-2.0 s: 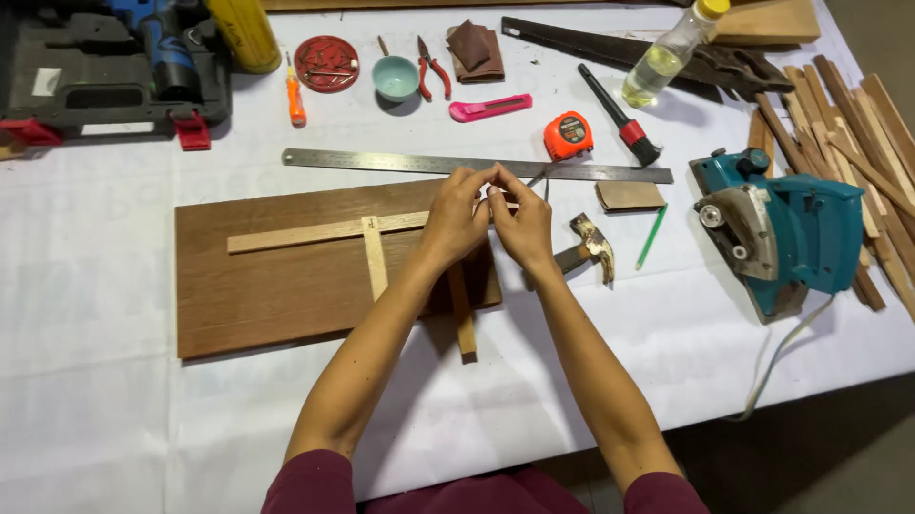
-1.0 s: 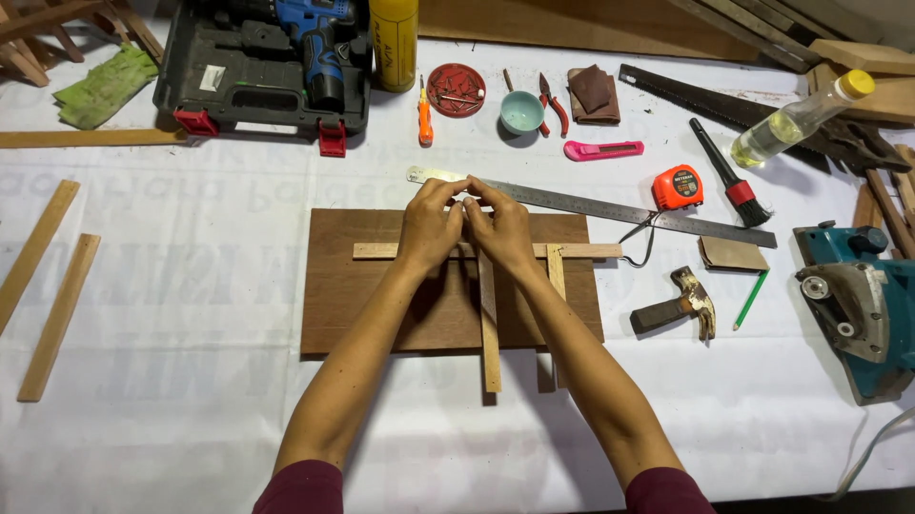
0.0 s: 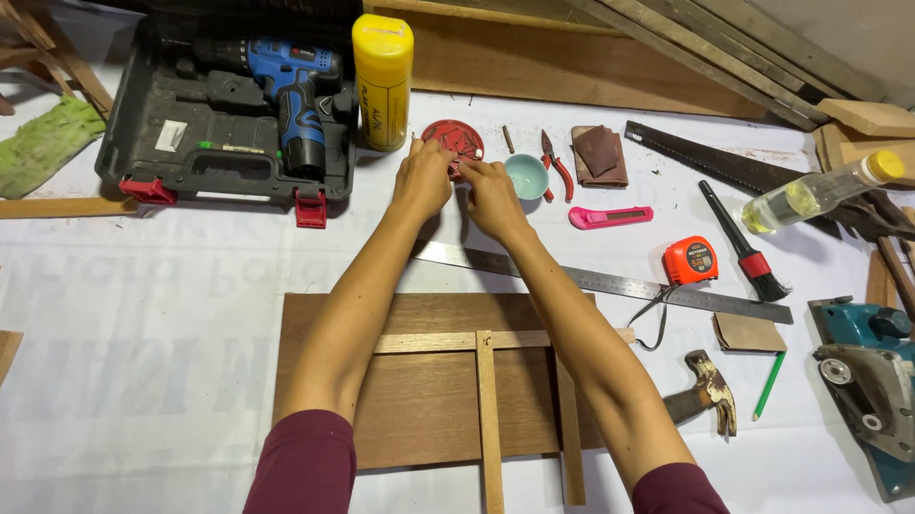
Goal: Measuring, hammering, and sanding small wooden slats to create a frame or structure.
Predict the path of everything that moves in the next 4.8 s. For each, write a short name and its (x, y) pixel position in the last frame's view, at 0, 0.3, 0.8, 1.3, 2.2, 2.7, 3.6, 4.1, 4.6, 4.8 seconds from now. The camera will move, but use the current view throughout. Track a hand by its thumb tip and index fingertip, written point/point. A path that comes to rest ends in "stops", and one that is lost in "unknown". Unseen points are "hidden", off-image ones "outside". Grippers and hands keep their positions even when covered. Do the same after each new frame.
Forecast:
red round dish of nails: (453, 146) (453, 153) (459, 168) stops
left hand: (442, 170)/(453, 157) (436, 186)/(446, 178) (450, 170)/(454, 162) (442, 159)/(447, 151) (450, 147)/(454, 139) (450, 179)/(455, 175) (459, 167)/(458, 162) (445, 220)/(445, 211) (451, 341)/(441, 335) (481, 373)/(477, 362)
right hand: (474, 195)/(459, 167) (474, 201)/(456, 181) (482, 186)/(470, 161) (481, 192)/(468, 171) (471, 167)/(467, 153) (485, 189)/(472, 180) (469, 171)/(472, 166) (452, 213)/(463, 212) (451, 343)/(457, 333) (484, 369)/(487, 362)

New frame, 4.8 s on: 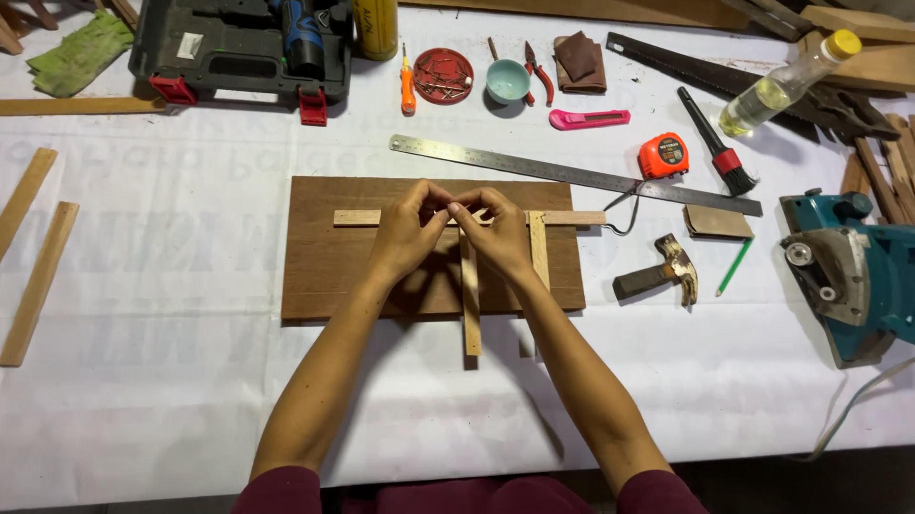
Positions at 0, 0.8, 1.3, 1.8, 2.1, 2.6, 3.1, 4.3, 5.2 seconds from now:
claw hammer with black handle: (662, 274) (662, 274) (662, 274) (671, 254) (665, 253) (657, 236) (505, 228) (352, 285) (375, 273)
short wooden slat: (39, 283) (39, 283) (39, 283) (39, 283) (39, 283) (39, 283) (39, 283) (39, 283) (67, 267)
left hand: (449, 210)/(446, 201) (590, 246)/(597, 232) (653, 262)/(661, 244) (663, 285)/(680, 240) (659, 278)/(675, 247) (668, 263)/(670, 230) (521, 261)/(506, 232) (326, 297)/(297, 269) (63, 314)/(18, 302)
right hand: (452, 208)/(456, 207) (593, 240)/(592, 237) (649, 257)/(647, 254) (687, 262)/(685, 261) (689, 263)/(687, 261) (684, 247)/(685, 243) (544, 256)/(545, 248) (347, 282)/(317, 271) (91, 304)/(60, 293)

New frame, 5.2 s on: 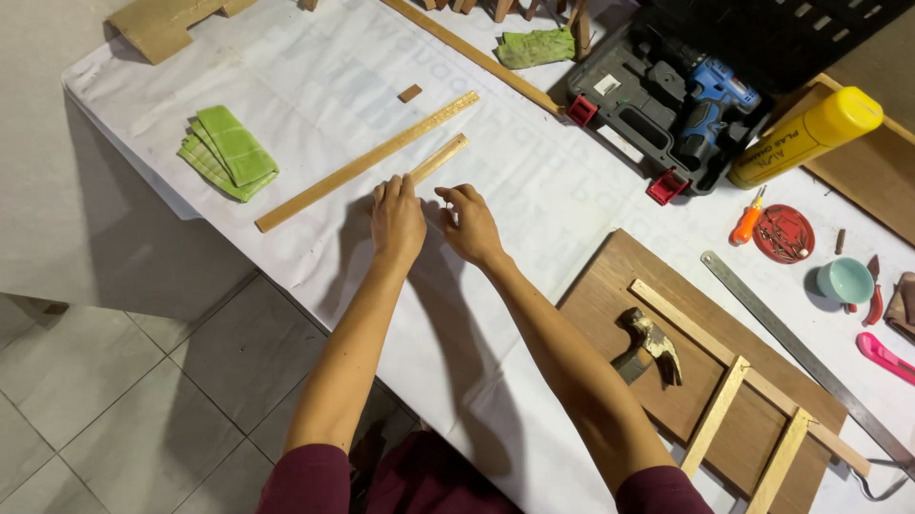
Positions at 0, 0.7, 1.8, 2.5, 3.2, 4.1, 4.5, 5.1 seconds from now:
claw hammer with black handle: (642, 350) (642, 350) (664, 337) (665, 311) (675, 313) (689, 294) (691, 291) (680, 287)
short wooden slat: (426, 167) (524, 193) (741, 379) (729, 369) (706, 368) (691, 364) (692, 361) (679, 359)
left hand: (418, 202)/(407, 176) (503, 237)/(500, 209) (674, 364)/(672, 323) (696, 349)/(680, 304) (680, 339)/(692, 294) (684, 327)/(698, 274) (692, 332)/(700, 272) (677, 329)/(686, 267)
right hand: (446, 212)/(436, 191) (520, 218)/(522, 204) (709, 384)/(708, 371) (691, 372)/(689, 355) (671, 377)/(679, 358) (689, 374)/(697, 356) (710, 373)/(706, 352) (741, 349)/(744, 340)

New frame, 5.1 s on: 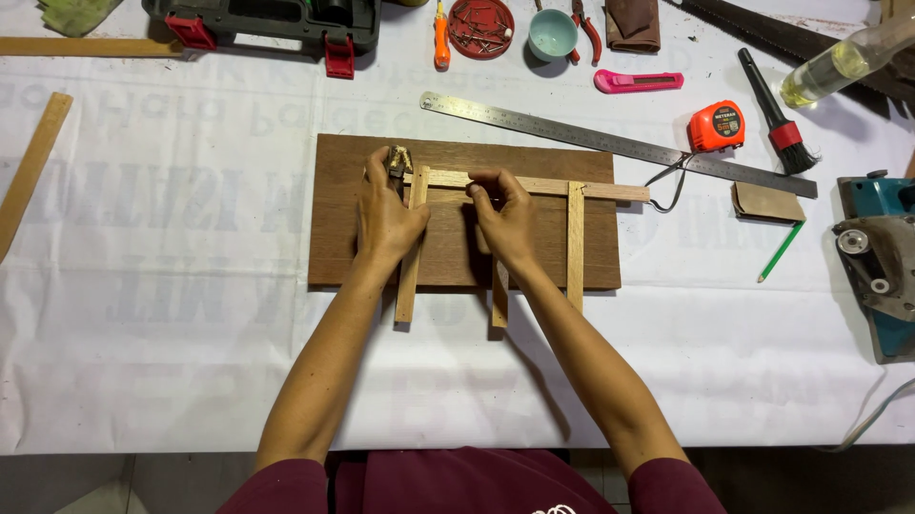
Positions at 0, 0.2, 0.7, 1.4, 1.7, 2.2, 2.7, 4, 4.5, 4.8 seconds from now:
claw hammer with black handle: (397, 168) (399, 169) (402, 169) (385, 172) (383, 167) (388, 166) (390, 167) (398, 189) (396, 169) (406, 160)
left hand: (421, 208)/(380, 149) (421, 207)/(384, 149) (424, 208)/(383, 150) (401, 198)/(374, 157) (397, 182)/(381, 145) (400, 182)/(386, 144) (405, 181)/(394, 153) (410, 209)/(410, 215) (409, 183)/(400, 171) (418, 177)/(405, 146)
right hand: (475, 188)/(471, 178) (468, 184)/(465, 175) (464, 178)/(459, 169) (461, 175)/(458, 167) (440, 176)/(435, 170) (435, 175)/(429, 167) (435, 174)/(428, 166) (433, 179)/(428, 172) (427, 177)/(427, 157) (428, 175)/(437, 146)

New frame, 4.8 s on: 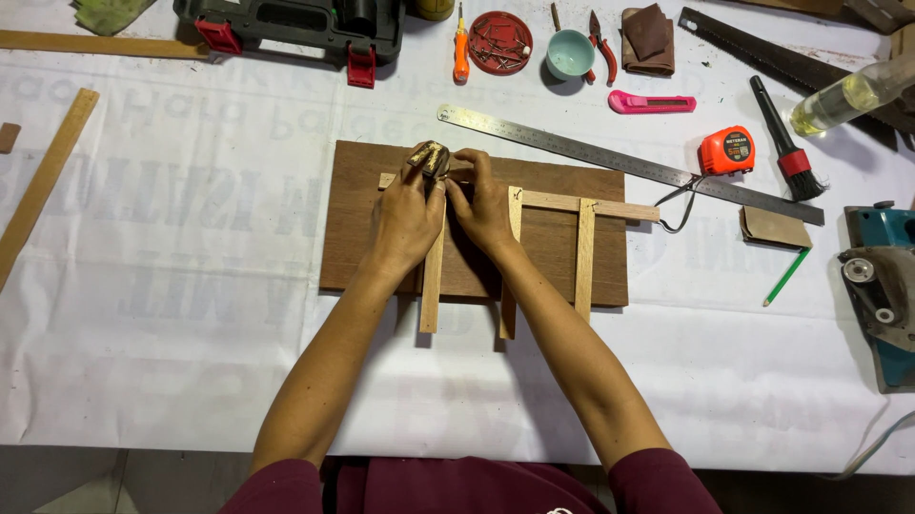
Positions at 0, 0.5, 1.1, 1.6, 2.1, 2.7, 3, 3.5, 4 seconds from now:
claw hammer with black handle: (429, 166) (438, 166) (436, 162) (432, 160) (439, 163) (441, 165) (445, 164) (445, 179) (443, 175)
left hand: (440, 182)/(428, 151) (445, 186)/(434, 164) (442, 187)/(430, 169) (438, 183)/(427, 161) (443, 185)/(434, 162) (445, 189)/(436, 170) (448, 190)/(436, 149) (445, 200)/(435, 159) (444, 196)/(434, 160)
right hand: (447, 181)/(458, 154) (449, 180)/(459, 155) (442, 188)/(455, 146) (437, 201)/(463, 137) (439, 197)/(460, 142) (439, 196)/(457, 144) (442, 198)/(460, 148) (453, 200)/(458, 150) (450, 199)/(458, 146)

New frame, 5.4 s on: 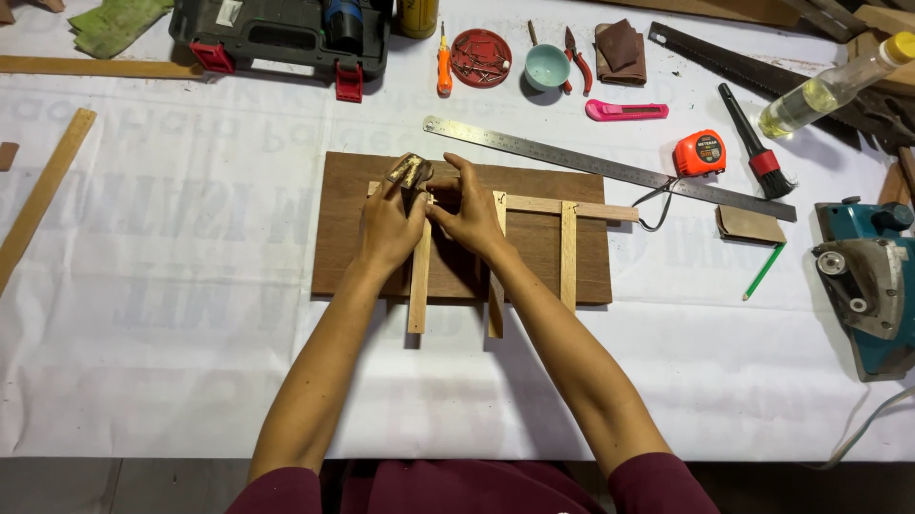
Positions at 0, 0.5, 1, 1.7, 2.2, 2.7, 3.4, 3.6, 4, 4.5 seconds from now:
claw hammer with black handle: (412, 177) (402, 184) (402, 185) (406, 186) (407, 183) (431, 175) (432, 165) (433, 175) (430, 168) (428, 178)
left hand: (424, 197)/(419, 179) (430, 217)/(411, 193) (430, 218)/(413, 201) (431, 220)/(413, 198) (416, 198)/(409, 185) (434, 198)/(425, 163) (433, 194)/(422, 160) (432, 199)/(424, 162) (431, 197)/(422, 160) (430, 202)/(421, 178)
right hand: (424, 208)/(445, 155) (432, 197)/(435, 172) (432, 197)/(433, 188) (432, 196)/(434, 176) (428, 203)/(437, 194) (437, 200)/(437, 195) stops

